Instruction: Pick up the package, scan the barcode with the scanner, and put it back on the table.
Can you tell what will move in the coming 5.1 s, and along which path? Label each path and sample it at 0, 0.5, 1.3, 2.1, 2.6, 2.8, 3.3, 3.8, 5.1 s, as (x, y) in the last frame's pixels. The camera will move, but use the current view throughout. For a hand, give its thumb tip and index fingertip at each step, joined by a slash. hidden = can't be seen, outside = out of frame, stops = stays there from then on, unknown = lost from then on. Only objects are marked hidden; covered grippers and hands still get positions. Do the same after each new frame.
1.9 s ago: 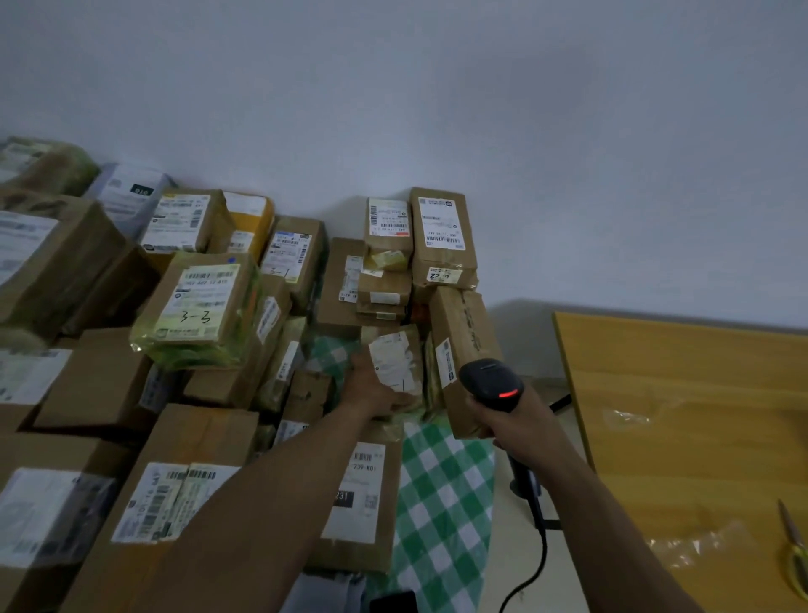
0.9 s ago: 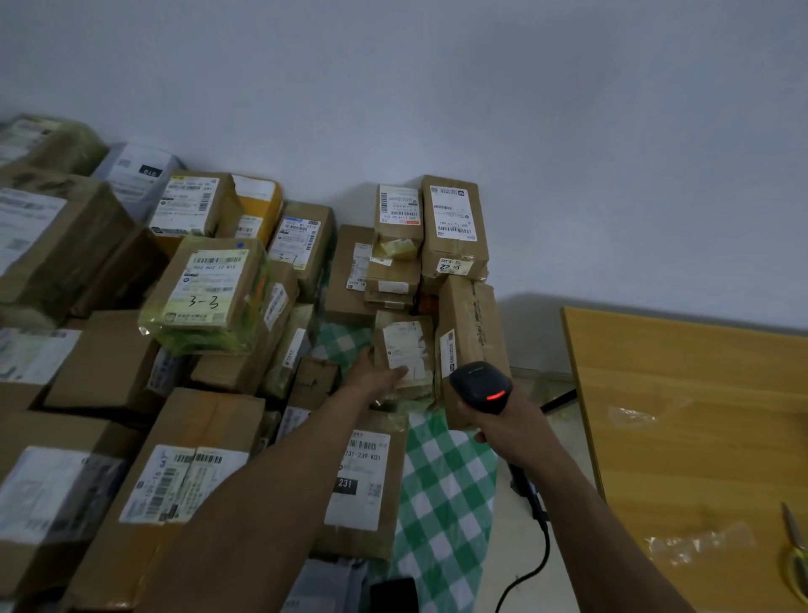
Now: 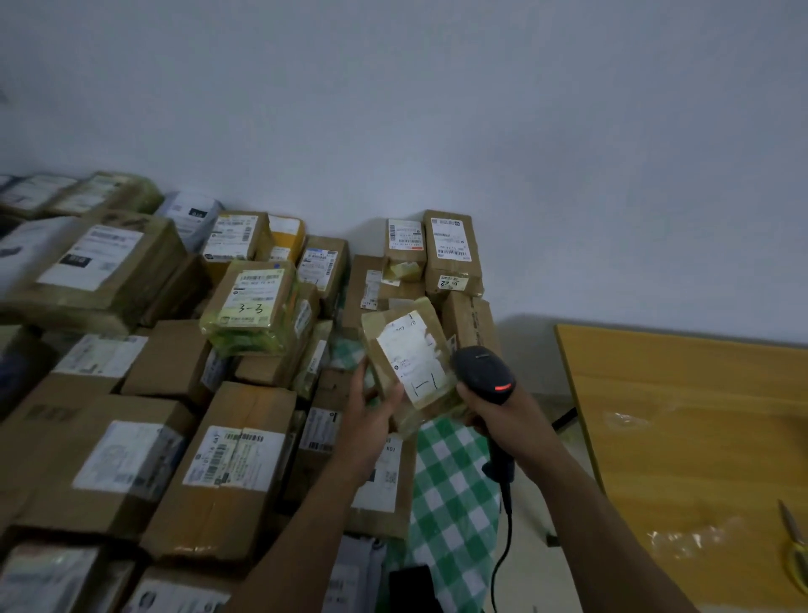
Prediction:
black corded barcode scanner: (489, 387) (500, 419) (464, 434) (454, 451) (454, 438) (466, 427) (546, 394) (528, 387) (505, 391)
taped brown box marked 1-1: (410, 361) (409, 367) (390, 373) (359, 442) (322, 437) (321, 438) (317, 444) stops
long narrow cardboard box: (470, 329) (470, 329) (470, 329) (470, 329) (470, 329) (470, 329) (474, 357) (457, 362) (434, 363)
left hand: (404, 384)/(371, 354) (401, 408)/(365, 350) (384, 415)/(358, 356) (336, 465)/(321, 412) (369, 470)/(332, 402) (367, 462)/(351, 394) (491, 379)/(465, 370) (468, 393)/(423, 374) (426, 423)/(400, 373)
right hand: (457, 390)/(461, 383) (462, 423)/(467, 410) (426, 443)/(430, 422) (416, 449)/(426, 433) (418, 438)/(425, 421) (432, 427)/(438, 408) (516, 392)/(521, 388) (498, 386)/(506, 386) (466, 388)/(476, 362)

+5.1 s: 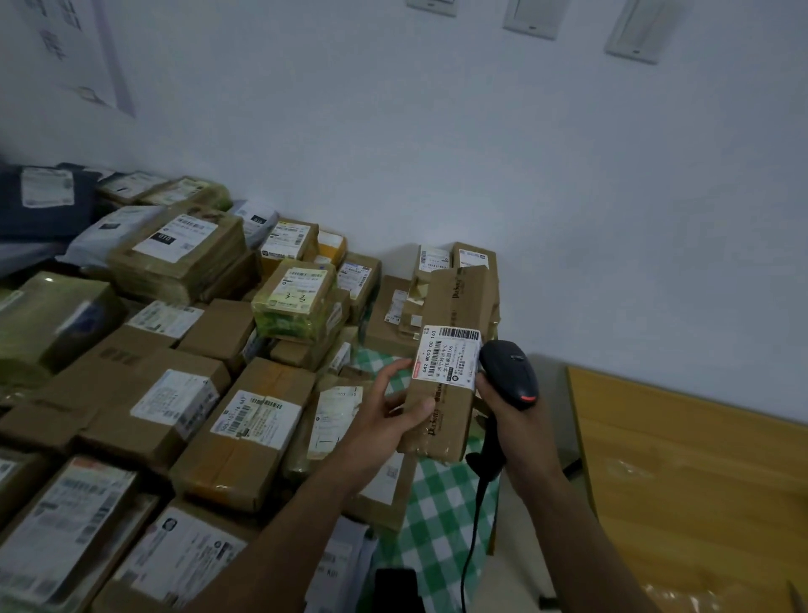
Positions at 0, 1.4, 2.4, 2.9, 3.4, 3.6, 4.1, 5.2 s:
black corded barcode scanner: (508, 384) (513, 387) (529, 420) (510, 402) (506, 406) (503, 409) (522, 391) (536, 405)
long narrow cardboard box: (448, 360) (433, 344) (462, 456) (462, 460) (457, 461) (448, 459) (442, 479) (442, 479)
yellow-taped box with 010 label: hidden (477, 399) (495, 386) (479, 377) (486, 377) (489, 378) (487, 382) (470, 386)
left hand: (436, 403)/(418, 361) (440, 392)/(402, 334) (477, 475)/(438, 428) (469, 467)/(459, 435) (483, 486)/(465, 427) (472, 489)/(463, 425) (480, 397)/(481, 396) (433, 414)/(435, 378)
right hand: (474, 377)/(485, 358) (479, 378)/(479, 370) (501, 413)/(513, 412) (488, 397)/(503, 404) (482, 404)/(495, 400) (479, 408)/(499, 405) (503, 386)/(512, 384) (496, 416)/(509, 393)

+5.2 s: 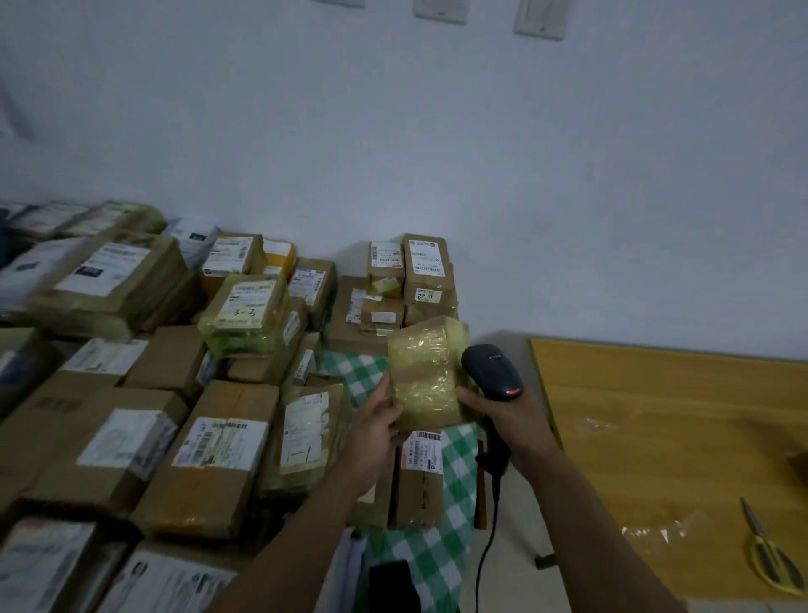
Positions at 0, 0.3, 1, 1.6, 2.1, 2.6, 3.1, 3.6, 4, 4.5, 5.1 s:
black corded barcode scanner: (492, 382) (492, 379) (490, 371) (479, 372) (477, 375) (465, 407) (462, 418) (462, 385) (471, 314) (477, 305) (480, 312)
yellow-taped box with 010 label: (429, 374) (423, 372) (428, 375) (412, 351) (405, 353) (403, 427) (391, 441) (374, 442) (374, 451) stops
brown box with large white label: (427, 267) (427, 267) (427, 267) (427, 267) (427, 267) (427, 267) (427, 267) (427, 267) (427, 267) (425, 265) (436, 298)
left hand: (399, 407)/(396, 371) (424, 399)/(398, 362) (418, 400)/(395, 355) (421, 382)/(378, 336) (414, 388)/(372, 342) (408, 440)/(372, 397) (422, 431)/(401, 392) (415, 449)/(397, 402) (426, 304)/(415, 293) (423, 279)/(410, 270) (436, 347)/(413, 302)
right hand: (456, 399)/(467, 375) (457, 391)/(464, 373) (458, 381)/(467, 368) (444, 372)/(449, 362) (445, 374)/(448, 366) (429, 412)/(434, 394) (431, 422)/(433, 406) (429, 386)/(434, 373) (445, 316)/(451, 307) (459, 307)/(461, 305) (449, 312)/(457, 304)

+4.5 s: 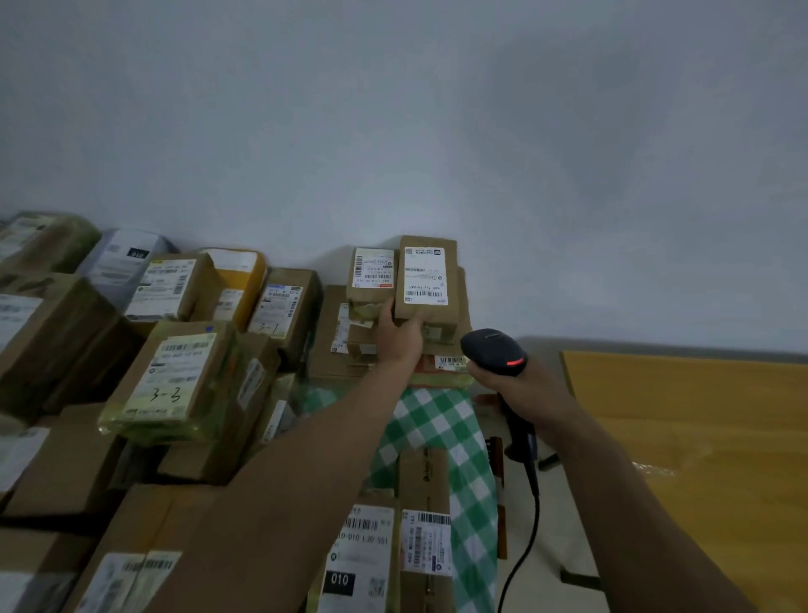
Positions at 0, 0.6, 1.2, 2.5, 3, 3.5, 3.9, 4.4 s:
black corded barcode scanner: (497, 361) (503, 418) (446, 600) (523, 559) (547, 573) (500, 556) (497, 553) (490, 398)
brown box with large white label: (427, 283) (437, 365) (358, 374) (448, 411) (480, 480) (445, 490) (444, 494) (446, 515)
left hand: (423, 310)/(405, 294) (435, 458)/(400, 382) (382, 501)/(283, 414) (434, 585)/(388, 465) outside/(457, 569) (412, 583)/(388, 504) (409, 576)/(381, 490) (403, 346)/(396, 326)
right hand: (471, 366)/(475, 358) (452, 422)/(467, 393) outside/(399, 596) (464, 557)/(492, 540) (497, 596)/(514, 555) (472, 590)/(488, 560) (470, 575)/(482, 558) (467, 418)/(478, 414)

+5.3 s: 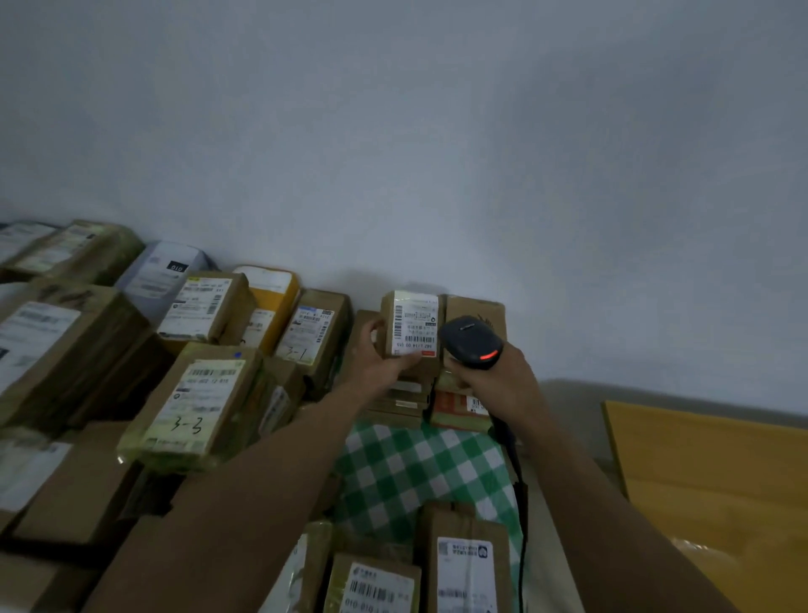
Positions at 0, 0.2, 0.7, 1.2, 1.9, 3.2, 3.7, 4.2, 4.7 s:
black corded barcode scanner: (475, 349) (482, 360) (477, 437) (470, 468) (480, 464) (499, 396) (489, 396) (493, 392) (522, 446)
small box with red-marked label: (410, 331) (414, 343) (404, 399) (396, 416) (396, 477) (384, 510) stops
small box with blue-marked label: (403, 386) (403, 386) (403, 386) (403, 386) (403, 386) (403, 386) (400, 352) (407, 370) (412, 419)
left hand: (424, 358)/(384, 320) (421, 371)/(393, 331) (401, 424)/(388, 366) (388, 433)/(380, 371) (382, 474)/(391, 440) (411, 373)/(385, 345) (393, 371)/(378, 353) (408, 423)/(372, 370) (407, 464)/(372, 403)
right hand: (443, 362)/(459, 346) (449, 373)/(466, 358) (453, 463)/(454, 448) (430, 493)/(431, 446) (453, 490)/(453, 462) (476, 416)/(481, 399) (470, 415)/(472, 403) (468, 406)/(473, 398) (473, 464)/(500, 426)

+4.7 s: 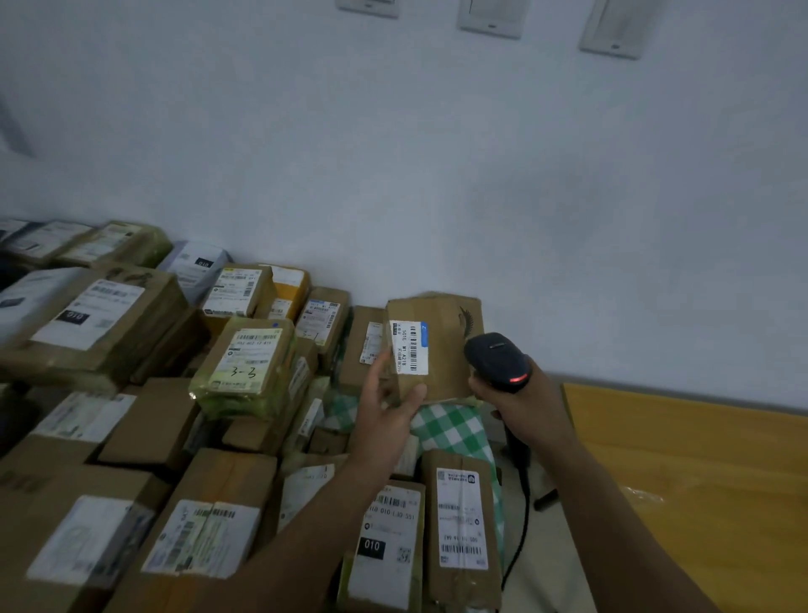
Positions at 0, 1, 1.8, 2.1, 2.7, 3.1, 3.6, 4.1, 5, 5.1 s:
black corded barcode scanner: (500, 369) (475, 407) (460, 396) (460, 393) (500, 374) (508, 371) (549, 357) (556, 405) (576, 436) (579, 435)
small box with blue-marked label: (427, 349) (415, 367) (386, 418) (388, 432) (397, 441) (397, 441) (397, 441) (397, 441) hidden hidden
cardboard box with feather logo: (467, 317) (467, 317) (467, 317) (467, 317) (459, 323) (460, 328) (472, 331) (470, 383) (454, 441) (455, 440)
left hand: (420, 389)/(393, 348) (390, 382)/(392, 341) (363, 398)/(381, 385) (363, 416)/(379, 414) (466, 327)/(436, 323) (446, 339)/(437, 333) (446, 371)/(440, 353) (438, 428)/(419, 379) (456, 451)/(415, 382) (440, 447)/(411, 377)
right hand: (467, 382)/(485, 359) (457, 432)/(462, 405) (434, 414)/(440, 390) (436, 409)/(441, 384) (477, 383)/(488, 383) (485, 375)/(497, 376) (522, 350)/(528, 364) (514, 416)/(510, 395) (523, 455)/(523, 424) (525, 450)/(529, 419)

